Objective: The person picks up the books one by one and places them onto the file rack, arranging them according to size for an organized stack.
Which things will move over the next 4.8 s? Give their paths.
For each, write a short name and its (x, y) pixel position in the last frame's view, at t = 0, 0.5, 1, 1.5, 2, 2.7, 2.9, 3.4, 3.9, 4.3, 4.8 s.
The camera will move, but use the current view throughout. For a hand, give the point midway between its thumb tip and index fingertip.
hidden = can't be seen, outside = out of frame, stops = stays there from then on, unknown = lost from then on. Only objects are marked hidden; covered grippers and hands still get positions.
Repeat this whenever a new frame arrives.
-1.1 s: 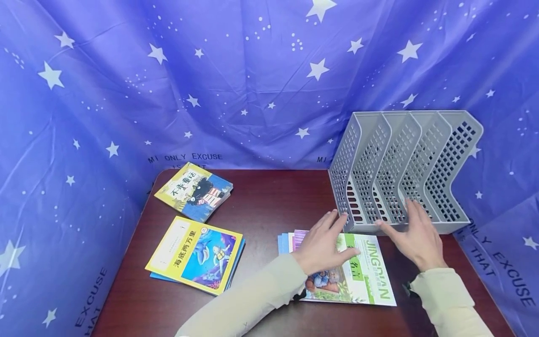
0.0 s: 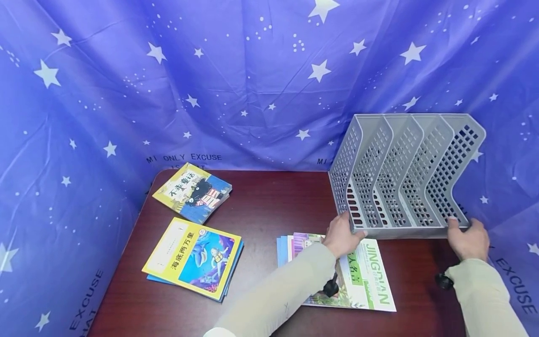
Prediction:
grey plastic file rack: (399, 177) (400, 176) (399, 177) (394, 177) (387, 176) (377, 176) (374, 177) (370, 176) (366, 176) (362, 176) (356, 176)
left hand: (364, 221) (364, 222) (361, 221) (354, 221) (348, 222) (338, 222) (335, 222) (330, 222) (325, 222) (319, 222) (313, 222)
right hand: (474, 220) (477, 225) (470, 226) (464, 225) (454, 223) (445, 222) (442, 221) (437, 221) (432, 221) (427, 221) (422, 220)

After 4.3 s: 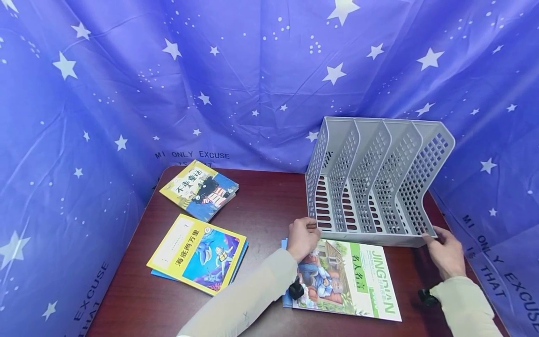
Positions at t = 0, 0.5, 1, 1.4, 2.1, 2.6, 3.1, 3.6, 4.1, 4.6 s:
grey plastic file rack: (371, 182) (365, 181) (361, 180) (361, 180) (354, 180) (350, 179) (346, 180) (345, 179) (343, 180) (336, 179)
left hand: (326, 226) (320, 226) (314, 225) (313, 226) (306, 226) (302, 225) (297, 225) (295, 225) (294, 225) (285, 225)
right hand: (437, 231) (432, 230) (427, 230) (427, 230) (419, 229) (414, 229) (409, 229) (407, 229) (405, 228) (396, 228)

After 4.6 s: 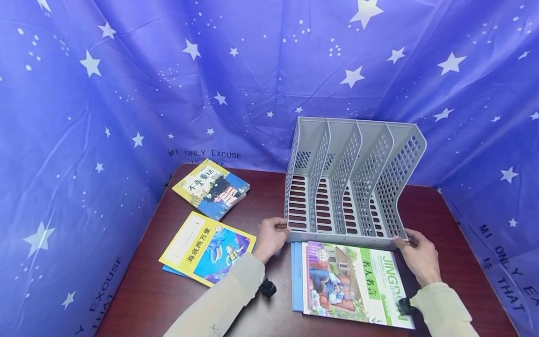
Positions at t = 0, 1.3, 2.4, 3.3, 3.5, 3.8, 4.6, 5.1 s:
grey plastic file rack: (348, 183) (332, 182) (320, 181) (315, 180) (313, 180) (309, 179) (304, 179) (304, 179)
left hand: (296, 227) (278, 224) (265, 222) (261, 220) (259, 220) (255, 219) (250, 219) (250, 219)
right hand: (408, 234) (388, 232) (376, 230) (371, 230) (369, 230) (366, 229) (360, 227) (360, 227)

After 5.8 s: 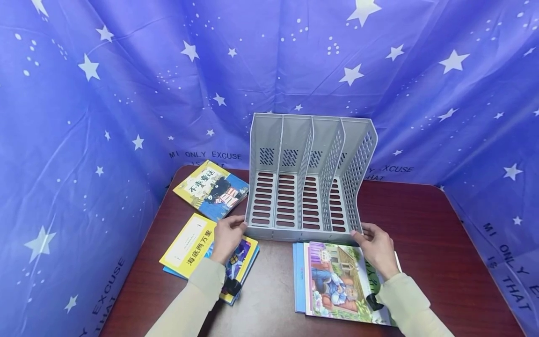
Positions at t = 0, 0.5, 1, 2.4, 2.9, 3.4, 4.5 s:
green and white JINGDIAN book: (359, 283) (359, 283) (359, 283) (359, 283) (359, 283) (363, 283) (364, 267)
right hand: (364, 227) (365, 228) (378, 232) (410, 305) (408, 313) (414, 310) (423, 278)

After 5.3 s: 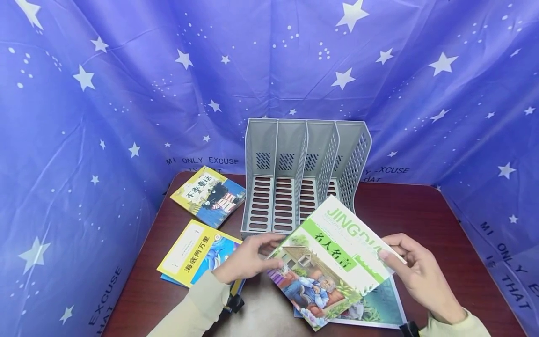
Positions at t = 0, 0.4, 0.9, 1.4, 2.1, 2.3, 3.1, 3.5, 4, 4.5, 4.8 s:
green and white JINGDIAN book: (330, 260) (321, 265) (318, 267) (321, 255) (314, 233) (306, 225) (300, 220) (296, 221) (293, 227) (290, 231) (288, 233)
left hand: (293, 251) (288, 269) (288, 276) (286, 271) (279, 256) (276, 250) (272, 245) (271, 248) (263, 212) (260, 198) (259, 200)
right hand: (388, 250) (377, 249) (369, 245) (373, 236) (350, 247) (343, 250) (331, 252) (331, 256) stops

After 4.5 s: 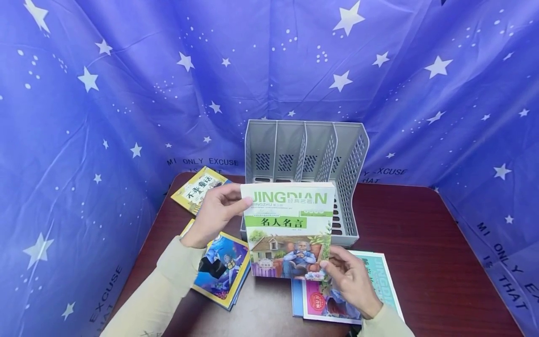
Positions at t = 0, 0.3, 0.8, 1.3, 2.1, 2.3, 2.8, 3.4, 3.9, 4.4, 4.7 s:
green and white JINGDIAN book: (289, 230) (286, 232) (287, 233) (288, 232) (272, 200) (257, 190) (236, 176) (235, 171) (242, 167) (247, 164) (248, 162)
left hand: (259, 197) (258, 199) (258, 200) (260, 200) (240, 179) (226, 171) (208, 163) (216, 165) (230, 159) (236, 154) (240, 151)
right hand: (328, 258) (327, 258) (327, 258) (326, 258) (357, 252) (377, 260) (400, 281) (407, 292) (406, 299) (400, 305) (398, 307)

